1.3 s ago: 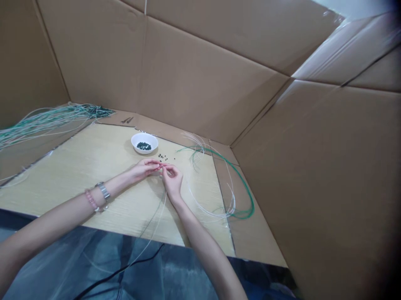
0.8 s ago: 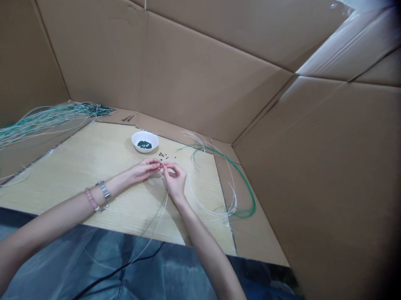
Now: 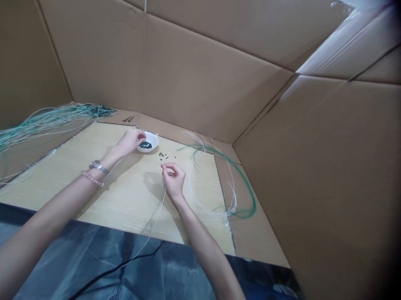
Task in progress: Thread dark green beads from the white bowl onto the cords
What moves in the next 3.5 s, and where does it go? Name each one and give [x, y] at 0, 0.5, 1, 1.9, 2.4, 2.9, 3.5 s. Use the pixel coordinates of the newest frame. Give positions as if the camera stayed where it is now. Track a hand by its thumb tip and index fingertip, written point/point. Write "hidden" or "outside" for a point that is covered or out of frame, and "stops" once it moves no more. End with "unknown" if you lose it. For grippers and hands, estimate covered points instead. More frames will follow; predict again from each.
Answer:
thin white cord: [156, 224] [155, 223] [155, 223] [163, 217] stops
left hand: [149, 139]/[147, 139] [157, 145]/[155, 144] [160, 141]/[158, 142] [161, 159]/[162, 160] [162, 161]/[163, 161] unknown

